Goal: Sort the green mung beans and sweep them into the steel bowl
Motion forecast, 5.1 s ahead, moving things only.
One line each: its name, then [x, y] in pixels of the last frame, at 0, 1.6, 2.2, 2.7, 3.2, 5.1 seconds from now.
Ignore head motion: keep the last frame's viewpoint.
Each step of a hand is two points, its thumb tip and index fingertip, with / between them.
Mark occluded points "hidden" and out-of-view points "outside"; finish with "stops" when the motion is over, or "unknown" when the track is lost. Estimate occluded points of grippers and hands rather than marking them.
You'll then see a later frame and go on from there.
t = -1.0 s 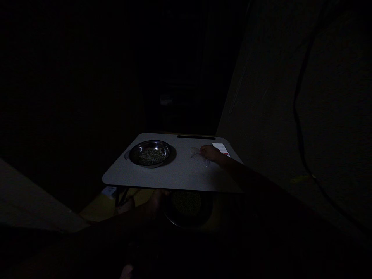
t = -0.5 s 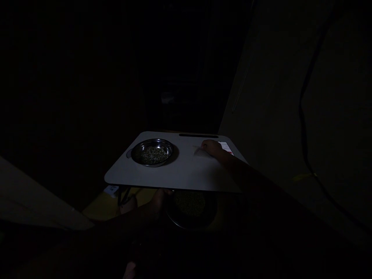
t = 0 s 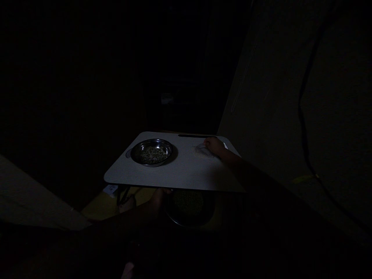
large steel bowl of green beans: [189, 207] hidden [190, 207] [189, 207] [189, 207] [177, 208]
right hand: [205, 144]/[205, 145] [199, 149]/[200, 150] [209, 144]/[211, 146] [205, 143]/[206, 145] [213, 144]/[214, 146] [159, 145]/[160, 145]

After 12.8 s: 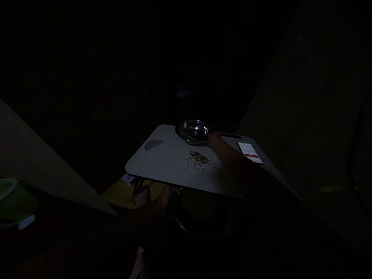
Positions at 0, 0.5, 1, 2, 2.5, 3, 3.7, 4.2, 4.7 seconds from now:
clear plastic protractor: hidden hidden [222, 150] [226, 146] [228, 143] [225, 161] [219, 163] [214, 162] [212, 161]
large steel bowl of green beans: [199, 211] [197, 207] [200, 205] [204, 208] [202, 208] [202, 205] [201, 205] [203, 206] [204, 206]
left hand: [180, 191]/[176, 192] [179, 189]/[169, 192] [174, 188]/[172, 192] [185, 190]/[187, 193] [183, 189]/[184, 190] [184, 189]/[185, 189] [182, 188]/[182, 187] [184, 189]/[185, 188] [185, 190]/[186, 190]
right hand: [207, 134]/[207, 131] [211, 134]/[210, 137] [230, 147]/[234, 149] unknown

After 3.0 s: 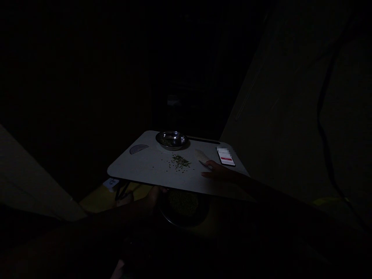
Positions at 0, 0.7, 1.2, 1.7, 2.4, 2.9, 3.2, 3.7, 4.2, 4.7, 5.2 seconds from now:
clear plastic protractor: [205, 165] [201, 167] [196, 166] [195, 166] [191, 166] [189, 169] [186, 168] [186, 168] [183, 168] [183, 165] [183, 164]
right hand: [205, 173]/[204, 167] [205, 168]/[205, 171] [200, 168]/[199, 169] [200, 168]/[199, 169] [196, 170]/[195, 171] [194, 171]/[194, 173] [190, 170]/[190, 172] [190, 170]/[190, 173] [187, 170]/[187, 172] [186, 167]/[186, 169] [186, 167]/[187, 169]

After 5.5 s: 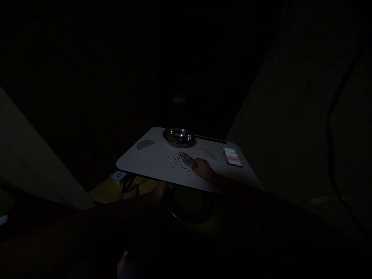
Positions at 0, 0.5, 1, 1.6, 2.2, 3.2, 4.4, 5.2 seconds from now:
clear plastic protractor: [189, 162] [189, 162] [187, 161] [184, 159] [183, 161] [177, 165] [195, 170] [175, 176]
right hand: [193, 164]/[193, 166] [193, 163]/[193, 166] [191, 164]/[191, 165] [187, 162]/[187, 164] [186, 165]/[185, 165] [183, 167]/[180, 166] [198, 172]/[198, 167] [181, 179]/[174, 172]

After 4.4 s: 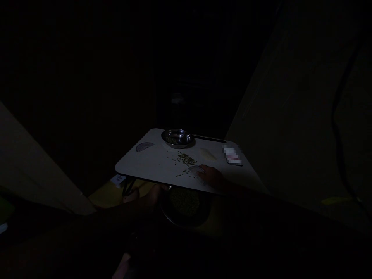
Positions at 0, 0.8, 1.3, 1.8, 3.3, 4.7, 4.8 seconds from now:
clear plastic protractor: [195, 170] [175, 178] [197, 183] [200, 172] [196, 167] stops
large steel bowl of green beans: [185, 204] [185, 204] [184, 202] [193, 207] stops
left hand: [169, 190]/[171, 192] [168, 189]/[170, 188] [168, 189]/[168, 188] [176, 192]/[178, 195] stops
right hand: [198, 173]/[198, 167] [180, 180]/[173, 173] [202, 183]/[195, 177] [204, 174]/[204, 171] [196, 168]/[198, 166] [195, 168]/[194, 163] [195, 168]/[193, 163]

